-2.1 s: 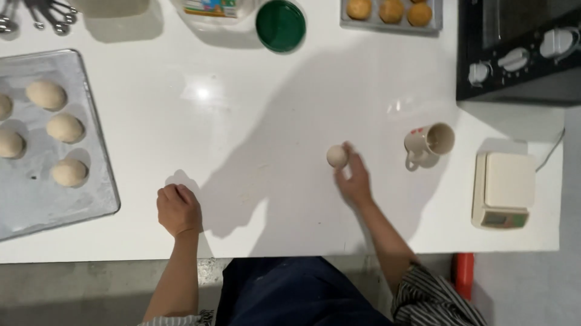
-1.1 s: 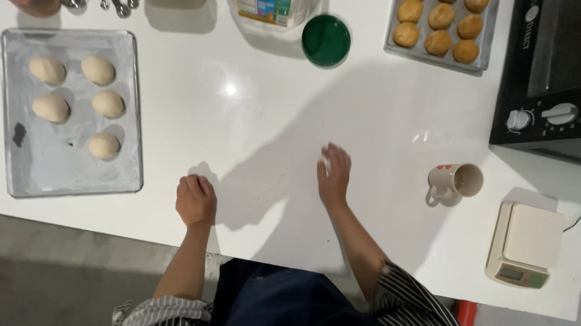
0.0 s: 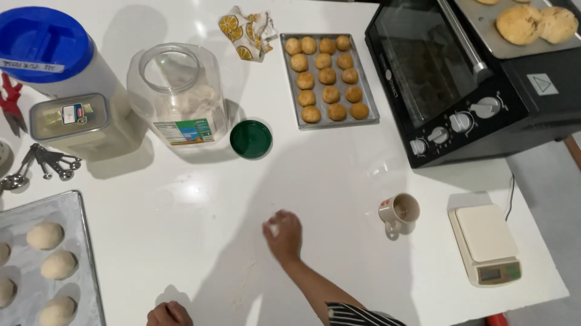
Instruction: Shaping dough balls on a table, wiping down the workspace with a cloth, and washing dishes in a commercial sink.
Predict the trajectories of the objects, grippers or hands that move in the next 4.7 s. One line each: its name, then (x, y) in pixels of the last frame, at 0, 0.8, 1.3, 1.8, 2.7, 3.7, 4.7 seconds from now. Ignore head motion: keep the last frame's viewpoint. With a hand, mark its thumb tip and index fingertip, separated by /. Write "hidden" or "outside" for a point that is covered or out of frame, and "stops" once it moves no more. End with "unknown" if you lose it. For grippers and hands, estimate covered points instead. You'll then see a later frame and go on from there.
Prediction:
pale dough ball: (274, 228) (301, 241) (286, 223) (263, 250) (235, 266) (352, 232) (352, 232)
greased metal baking tray with dark mark: (45, 267) (45, 267) (45, 267) (45, 267) (45, 267) (47, 278) (72, 297)
right hand: (269, 230)/(275, 227) (290, 258)/(298, 227) (295, 223)/(285, 221) (296, 244)/(274, 237) (231, 259)/(225, 276) (113, 295)/(115, 296) (124, 280)/(118, 301)

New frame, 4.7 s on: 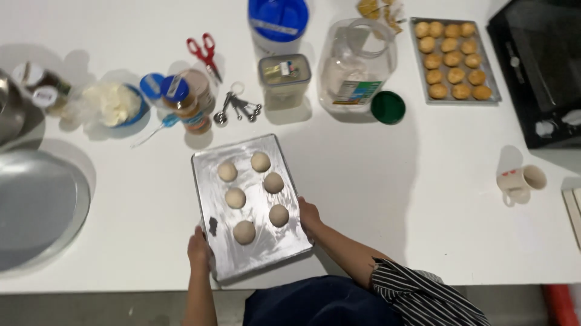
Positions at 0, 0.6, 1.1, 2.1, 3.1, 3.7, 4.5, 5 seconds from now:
greased metal baking tray with dark mark: (251, 206) (308, 194) (409, 196) (457, 166) (475, 162) stops
cream mug with red hearts: (521, 180) (521, 180) (521, 180) (550, 184) (559, 186) stops
left hand: (198, 227)/(209, 237) (256, 204)/(265, 209) (361, 182)/(361, 184) (408, 170)/(405, 170) (343, 198)/(342, 193) (349, 224)/(349, 220) (353, 202)/(339, 184) (379, 206)/(376, 186)
right hand: (301, 196)/(294, 211) (361, 203)/(351, 216) (448, 222)/(434, 231) (538, 196)/(530, 198) (437, 242)/(429, 227) (390, 228)/(383, 211) (412, 222)/(419, 204) (398, 189)/(395, 173)

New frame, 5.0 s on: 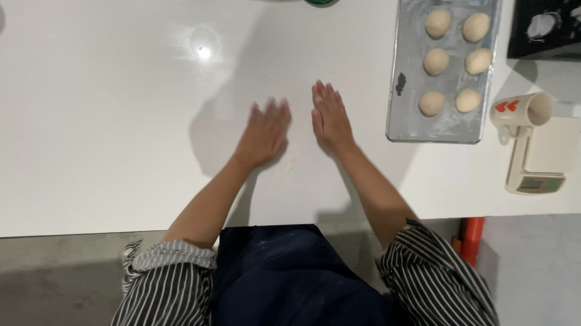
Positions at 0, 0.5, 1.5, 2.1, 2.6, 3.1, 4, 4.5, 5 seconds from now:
left hand: (285, 134)/(284, 106) (285, 135)/(291, 109) (254, 147)/(255, 141) (232, 135)/(230, 130) (236, 136)/(230, 126) (234, 136)/(230, 125) (278, 182)/(268, 149) (284, 188)/(281, 158) (257, 167)/(249, 141)
right hand: (314, 111)/(314, 87) (300, 165)/(294, 149) (289, 178)/(282, 162) (295, 143)/(295, 140) outside outside (308, 181)/(319, 154) (303, 170)/(300, 147) (296, 177)/(288, 162)

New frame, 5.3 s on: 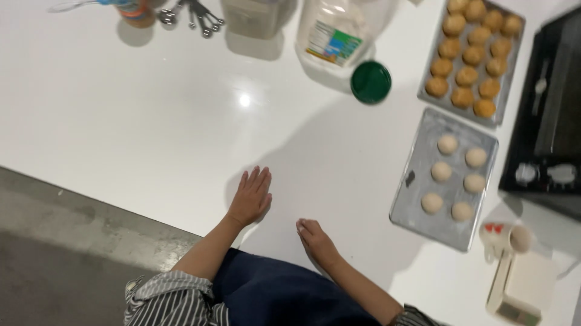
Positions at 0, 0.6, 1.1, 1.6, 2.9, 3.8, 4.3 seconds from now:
left hand: (269, 194)/(268, 173) (265, 183)/(262, 160) (266, 181)/(263, 160) (270, 174)/(267, 155) (194, 308)/(181, 301) outside outside
right hand: (299, 233)/(297, 223) (327, 152)/(328, 147) outside (348, 115)/(348, 115) (318, 186)/(314, 174) unknown

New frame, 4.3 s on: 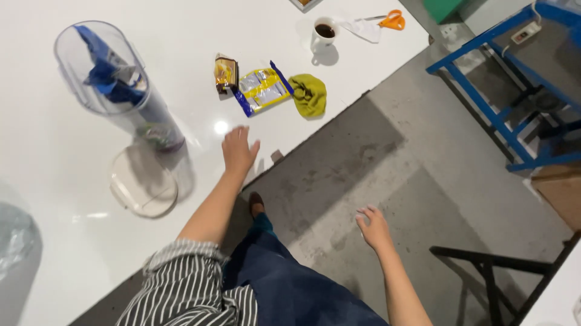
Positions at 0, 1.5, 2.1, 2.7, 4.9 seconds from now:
yellow-green cloth: (308, 94) (253, 27) (215, 126) (235, 60) outside
yellow and blue milk powder packet: (263, 89) (238, 88) (241, 119) (232, 143) hidden
small brown and gold sachet: (225, 74) hidden (237, 136) hidden hidden
left hand: (258, 150)/(249, 133) (230, 84)/(221, 81) (226, 131)/(219, 123) (222, 150)/(217, 148) unknown
right hand: (359, 222)/(362, 215) (253, 32)/(244, 16) (216, 126)/(202, 127) (235, 64)/(226, 57) outside

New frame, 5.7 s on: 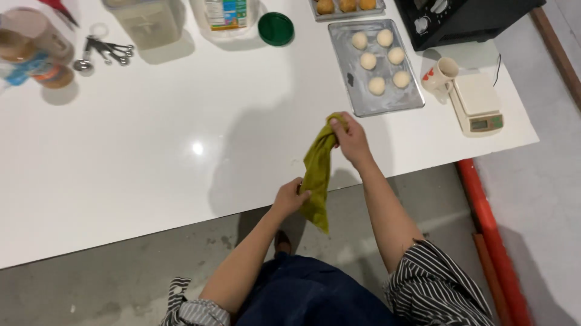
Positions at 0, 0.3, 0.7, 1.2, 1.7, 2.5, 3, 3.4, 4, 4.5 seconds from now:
yellow-green cloth: (320, 170) (316, 156) (295, 111) (263, 132) (259, 167) (285, 137) (302, 76) (308, 110) (307, 105) (224, 53)
left hand: (309, 192)/(300, 176) (314, 178)/(307, 165) (302, 138)/(293, 124) (290, 160)/(273, 146) (258, 168)/(255, 154) (285, 134)/(282, 119) (303, 89)/(303, 75) (307, 113)/(310, 99) (313, 120)/(308, 104) (231, 62)/(223, 48)
right hand: (331, 124)/(328, 124) (316, 142)/(331, 134) (283, 93)/(298, 80) (244, 126)/(237, 112) (275, 159)/(272, 153) (292, 125)/(296, 129) (310, 69)/(312, 77) (316, 99)/(319, 106) (311, 100)/(307, 98) (230, 56)/(225, 43)

